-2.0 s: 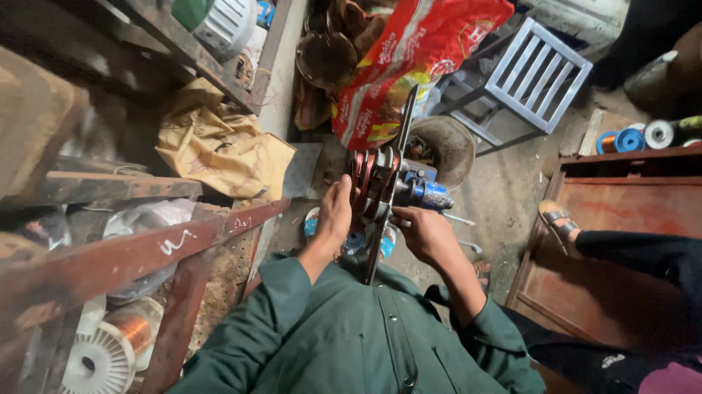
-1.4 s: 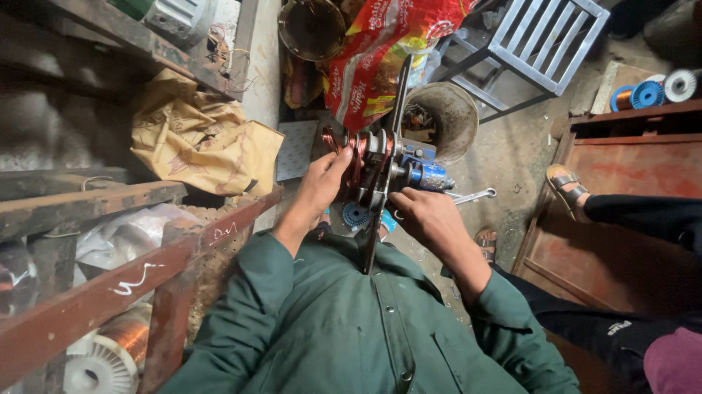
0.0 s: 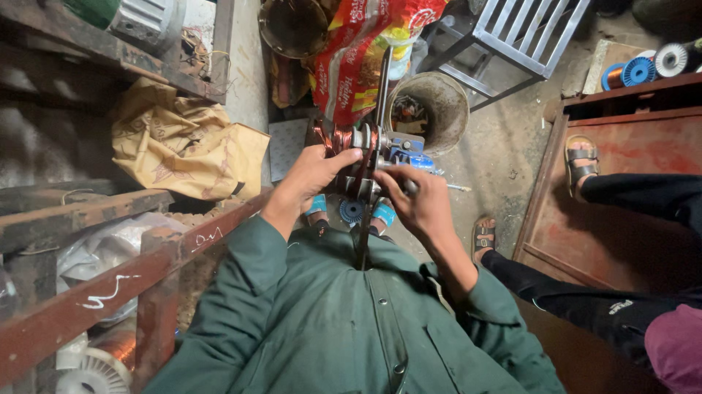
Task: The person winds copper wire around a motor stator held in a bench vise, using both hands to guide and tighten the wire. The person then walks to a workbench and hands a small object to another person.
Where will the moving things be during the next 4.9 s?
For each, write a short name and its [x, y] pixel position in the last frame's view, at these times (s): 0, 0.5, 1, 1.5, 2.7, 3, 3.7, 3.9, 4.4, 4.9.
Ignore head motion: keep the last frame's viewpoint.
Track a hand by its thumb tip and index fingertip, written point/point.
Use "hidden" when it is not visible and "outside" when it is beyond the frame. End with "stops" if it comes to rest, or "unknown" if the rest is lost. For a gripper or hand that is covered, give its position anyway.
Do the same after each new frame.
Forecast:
L-shaped metal socket wrench: [410, 187] [390, 168] [395, 205] [390, 194] [395, 169] [391, 225] [390, 228] [393, 186] [375, 201] [386, 235]
left hand: [356, 153]/[355, 159] [354, 159]/[355, 162] [352, 162]/[355, 162] [362, 166]/[361, 164] [349, 170]/[357, 168] [349, 173]/[358, 167] [347, 172]/[356, 169] [349, 171]/[357, 167] [349, 173]/[357, 167] [352, 181]/[360, 173]
right hand: [379, 176]/[383, 169] [361, 165]/[366, 177] [366, 199]/[374, 195] [366, 188]/[367, 196] [361, 170]/[368, 181] [360, 173]/[362, 175] [359, 177]/[356, 186] [360, 177]/[364, 178] [353, 187]/[367, 183] [355, 180]/[356, 185]

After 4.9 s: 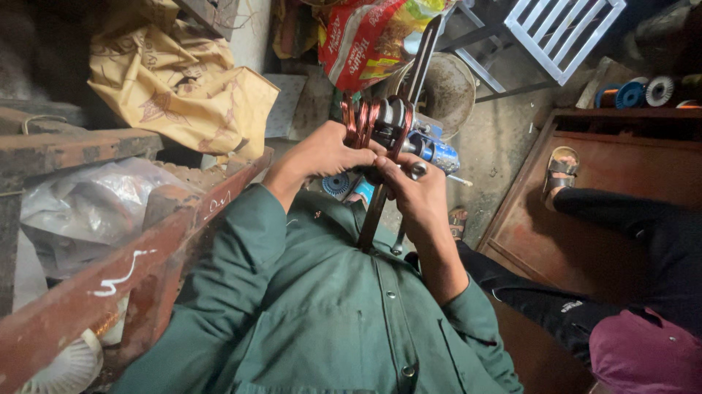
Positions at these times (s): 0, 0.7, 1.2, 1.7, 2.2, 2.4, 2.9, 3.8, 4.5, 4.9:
L-shaped metal socket wrench: [404, 224] [414, 184] [447, 243] [452, 214] [430, 213] [429, 211] [419, 164] [432, 114] [495, 114] [493, 98]
left hand: [374, 160]/[382, 153] [372, 166]/[366, 146] [376, 162]/[362, 145] [374, 162]/[364, 145] [375, 163]/[357, 151] [375, 162]/[359, 149] [373, 162]/[375, 145] [379, 146]/[371, 137] stops
right hand: [381, 161]/[379, 166] [385, 166]/[398, 170] [382, 177]/[403, 176] [371, 209]/[369, 183] [365, 203]/[366, 204] [365, 205]/[367, 210] [388, 148]/[396, 142] [418, 107]/[412, 95] [404, 107]/[396, 99] [405, 98]/[381, 93]

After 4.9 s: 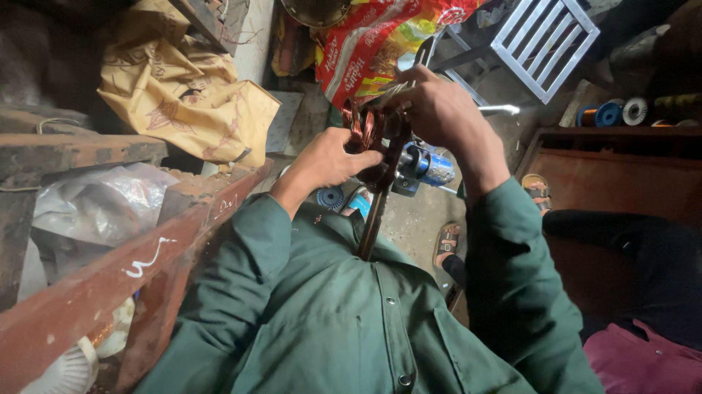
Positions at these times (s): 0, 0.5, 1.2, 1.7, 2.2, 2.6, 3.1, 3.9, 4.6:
L-shaped metal socket wrench: [485, 109] [486, 86] [494, 136] [471, 196] [412, 135] [456, 187] [475, 135] [447, 215] [390, 205]
left hand: [377, 157]/[370, 145] [376, 157]/[369, 146] [376, 158]/[369, 147] [374, 157]/[365, 150] [372, 143]/[363, 142] [371, 133]/[363, 132] [368, 132]/[362, 130] [368, 135]/[360, 139] [382, 148]/[375, 151]
right hand: [403, 109]/[380, 104] [399, 113]/[389, 110] [415, 119]/[400, 106] [374, 132]/[399, 146] [386, 129]/[397, 137] [385, 127]/[401, 140] [379, 134]/[372, 110] [420, 202]/[414, 210] [350, 185]/[343, 181]

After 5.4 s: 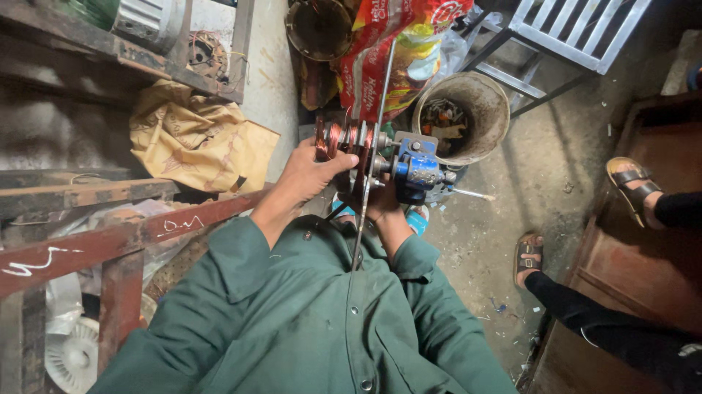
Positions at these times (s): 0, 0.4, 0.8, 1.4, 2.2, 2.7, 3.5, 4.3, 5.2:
L-shaped metal socket wrench: [338, 210] [333, 210] [335, 208] [331, 209] [344, 214] [347, 216] [471, 198] [435, 112] [408, 105]
slotted metal winding arm with coil formers: [371, 156] [372, 154] [373, 156] [371, 156] [370, 155] [370, 156] [369, 161] [356, 162] [355, 168]
left hand: [353, 160]/[345, 162] [351, 161]/[345, 161] [350, 159]/[348, 150] [349, 163]/[342, 159] [336, 165]/[327, 169] [343, 166]/[338, 170] [347, 164]/[349, 160] [339, 146]/[339, 150] [323, 147]/[325, 150]
right hand: [381, 161]/[354, 161] [347, 176]/[349, 159] [344, 180]/[346, 164] [336, 165]/[335, 153] [367, 218]/[366, 206] [370, 202]/[365, 193] [383, 168]/[381, 158] [355, 136]/[342, 128] [333, 142]/[325, 125]

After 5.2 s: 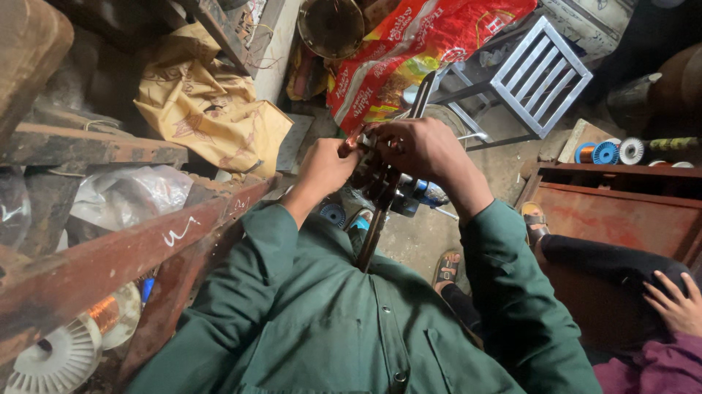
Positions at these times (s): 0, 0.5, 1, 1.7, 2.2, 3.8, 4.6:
L-shaped metal socket wrench: [465, 137] [462, 136] [450, 135] [438, 145] [450, 155] [465, 166] [467, 147]
slotted metal winding arm with coil formers: [389, 177] [390, 179] [389, 180] [387, 183] [389, 181] [389, 197] [394, 179]
small copper wire coil: [349, 146] [347, 150] [336, 148] [335, 150] [342, 137] [342, 154] [342, 132]
left hand: [358, 151]/[353, 152] [358, 158]/[350, 163] [350, 156]/[358, 163] [344, 167]/[353, 159] [352, 150]/[359, 146] [354, 151]/[365, 162] [344, 128]/[349, 135]
right hand: [384, 150]/[378, 132] [361, 163]/[365, 135] [364, 161]/[360, 138] [365, 189]/[363, 186] [369, 172]/[372, 163] [360, 173]/[370, 142] [373, 161]/[376, 127]

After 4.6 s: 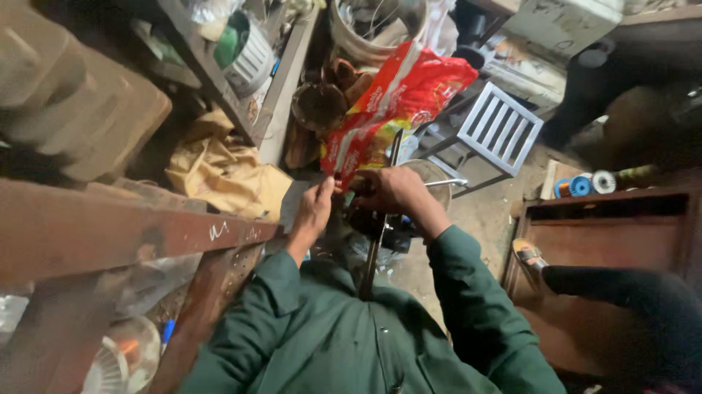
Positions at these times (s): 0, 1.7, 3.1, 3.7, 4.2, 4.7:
L-shaped metal socket wrench: [437, 183] [395, 147] [431, 193] [412, 159] [403, 151] [412, 147]
slotted metal winding arm with coil formers: [381, 217] [367, 218] stops
left hand: [333, 180]/[339, 186] [324, 234]/[324, 224] [331, 217]/[337, 206] [338, 213]/[336, 211] stops
right hand: [360, 203]/[360, 176] [358, 171]/[353, 170] [365, 197]/[347, 182] [350, 178]/[337, 176] [346, 176]/[333, 177] [352, 166]/[361, 168]

